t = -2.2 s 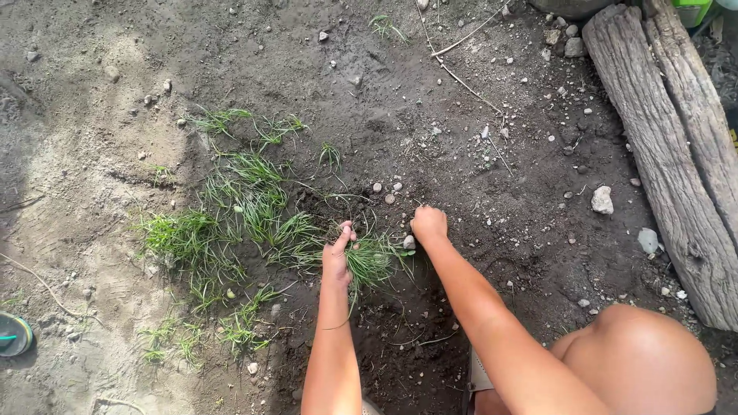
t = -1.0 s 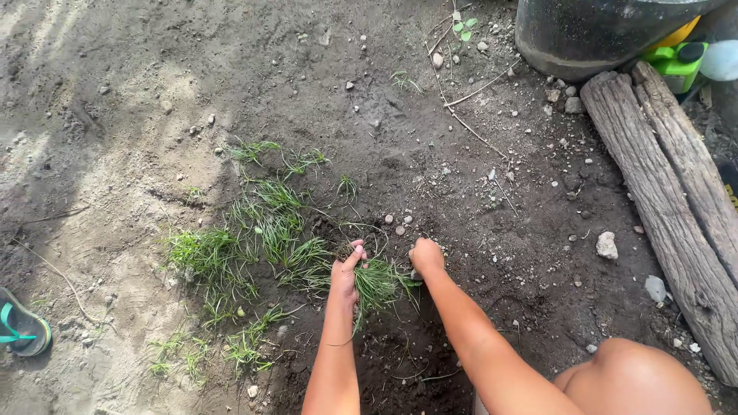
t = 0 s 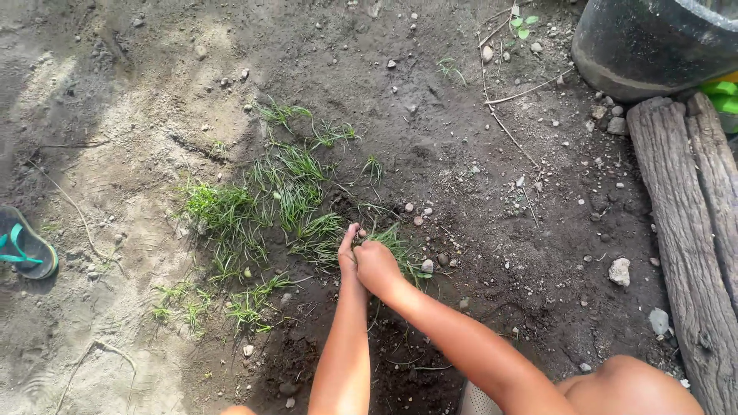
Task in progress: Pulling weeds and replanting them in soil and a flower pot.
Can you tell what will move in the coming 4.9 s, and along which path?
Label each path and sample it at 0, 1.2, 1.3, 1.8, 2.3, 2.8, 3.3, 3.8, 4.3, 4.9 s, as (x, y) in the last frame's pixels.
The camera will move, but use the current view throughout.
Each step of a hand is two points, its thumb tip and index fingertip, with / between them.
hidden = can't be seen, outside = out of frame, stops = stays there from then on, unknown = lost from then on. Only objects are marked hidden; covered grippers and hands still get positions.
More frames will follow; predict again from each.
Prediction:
bunch of grassy weeds: (383, 248) (363, 250) (359, 249) (359, 263) (359, 262) (377, 258) (360, 263) (345, 267) (340, 264) (325, 270)
left hand: (351, 226)/(357, 225) (339, 208)/(348, 211) (337, 207)/(345, 211) (345, 221)/(351, 225) (350, 224)/(352, 226) (363, 216)/(370, 220) (337, 224)/(344, 225) (322, 231)/(329, 230) (329, 218)/(338, 215) (302, 233)/(310, 232)
right hand: (361, 260)/(361, 258) (401, 225)/(409, 225) (400, 237)/(411, 236) (393, 254)/(397, 255) (397, 251)/(401, 251) (369, 228)/(373, 227) (400, 255)/(404, 254) (385, 243)/(391, 244) (331, 237)/(335, 231) (349, 241)/(350, 238)

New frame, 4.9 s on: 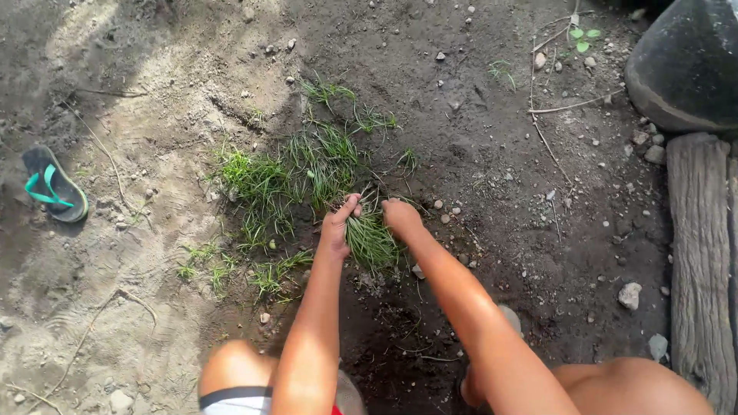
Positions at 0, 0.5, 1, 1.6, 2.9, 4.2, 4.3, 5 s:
bunch of grassy weeds: (367, 235) (358, 250) (352, 256) (354, 236) (367, 241) (355, 246) (355, 247) (369, 236)
left hand: (352, 197)/(358, 197) (329, 221)/(335, 219) (319, 233)/(328, 229) (324, 210)/(331, 209) (338, 201)/(351, 200) (331, 219)/(335, 218) (331, 220)/(335, 218) (339, 196)/(352, 193)
right hand: (386, 213)/(386, 210) (385, 195)/(387, 191) (386, 194)/(387, 190) (373, 205)/(376, 199) (353, 216)/(354, 208) (389, 216)/(395, 214) (393, 215)/(395, 214) (354, 210)/(350, 199)

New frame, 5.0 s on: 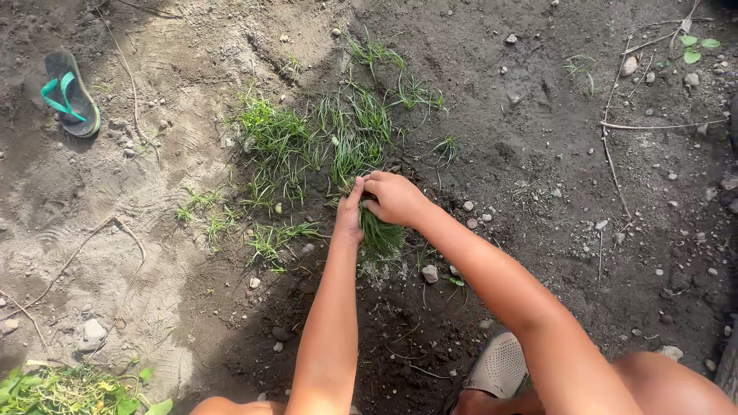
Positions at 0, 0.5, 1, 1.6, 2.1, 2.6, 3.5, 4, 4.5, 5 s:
bunch of grassy weeds: (378, 229) (360, 231) (359, 234) (371, 224) (358, 239) (360, 243) (341, 252) (339, 248) (339, 246) (340, 255)
left hand: (355, 178)/(370, 177) (339, 194)/(346, 195) (341, 199)/(347, 198) (355, 186)/(363, 188) (336, 204)/(344, 205) (343, 208)/(353, 208) (320, 221)/(326, 222) (321, 214)/(330, 216) (315, 215)/(323, 215) (320, 215)/(332, 213)
right hand: (369, 198)/(367, 184) (394, 206)/(411, 197) (405, 198)/(411, 197) (379, 197)/(384, 192) (414, 207)/(413, 202) (369, 211)/(374, 209) (374, 198)/(375, 192) (335, 231)/(336, 223) (382, 201)/(384, 197) (330, 235)/(331, 230)

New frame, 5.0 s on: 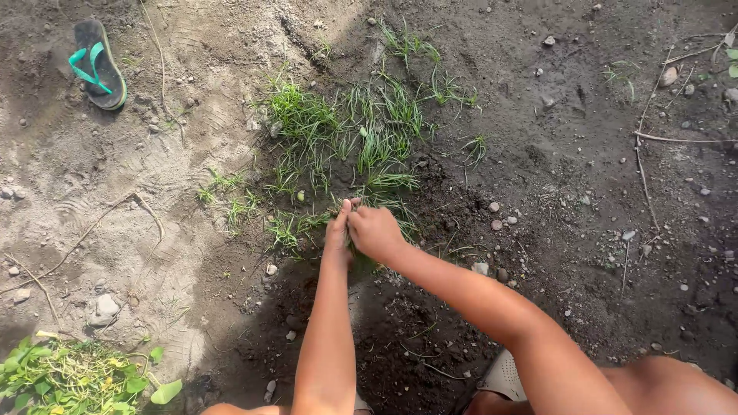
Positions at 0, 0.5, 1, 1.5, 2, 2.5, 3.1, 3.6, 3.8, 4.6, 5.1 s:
bunch of grassy weeds: (361, 244) (359, 233) (364, 234) (368, 243) (368, 232) (366, 236) (362, 241) (345, 226) (349, 228) (352, 236) (342, 244)
left hand: (345, 202)/(356, 201) (338, 199)/(345, 201) (344, 200)/(350, 206) (346, 198)/(360, 201) (344, 198)/(353, 200) (345, 201)/(353, 203) (335, 199)/(355, 199) (318, 195)/(327, 197) (324, 199)/(332, 199) (332, 203)/(341, 204) (319, 202)/(332, 204)
right hand: (354, 223)/(355, 218) (403, 202)/(419, 192) (410, 202)/(412, 198) (362, 212)/(364, 206) (407, 198)/(403, 188) (413, 188)/(418, 184) (370, 217)/(368, 207) (404, 178)/(405, 177) (386, 202)/(387, 199) (390, 202)/(392, 198) (335, 231)/(336, 223)

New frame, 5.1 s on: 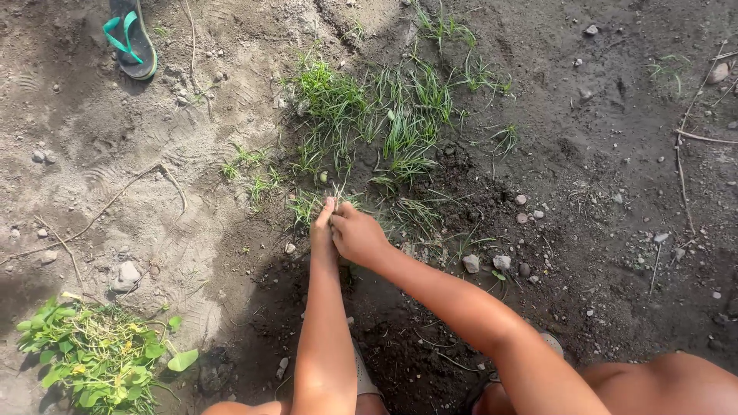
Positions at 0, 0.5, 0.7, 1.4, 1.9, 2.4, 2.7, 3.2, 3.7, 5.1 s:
bunch of grassy weeds: (348, 240) (352, 233) (356, 234) (347, 241) (352, 232) (353, 235) (350, 241) (355, 234) (351, 239) (363, 238)
left hand: (325, 198)/(338, 200) (331, 202)/(338, 205) (337, 202)/(343, 206) (330, 199)/(343, 197) (326, 202)/(335, 204) (333, 204)/(341, 205) (332, 202)/(341, 200) (332, 205)/(339, 205) (332, 202)/(342, 202) (346, 208)/(349, 207)
right hand: (341, 227)/(342, 219) (395, 203)/(398, 193) (393, 202)/(395, 201) (343, 218)/(346, 214) (385, 202)/(388, 197) (372, 212)/(372, 207) (346, 212)/(347, 207) (376, 187)/(379, 182) (353, 213)/(353, 208) (378, 190)/(381, 185)

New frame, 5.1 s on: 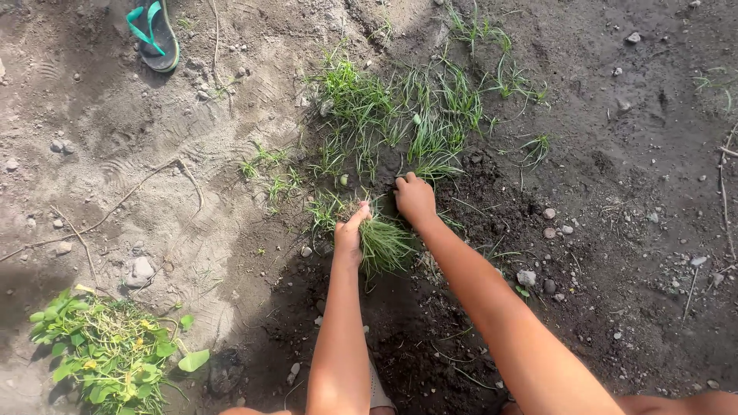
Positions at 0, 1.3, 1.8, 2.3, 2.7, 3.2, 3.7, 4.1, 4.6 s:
right hand: (396, 189)/(400, 184) (381, 202)/(386, 203) (396, 189)/(396, 177) (404, 189)/(407, 187) (384, 210)/(385, 205) (404, 182)/(407, 174) (411, 175)/(415, 173) (400, 194)/(403, 193) (394, 190)/(394, 183)

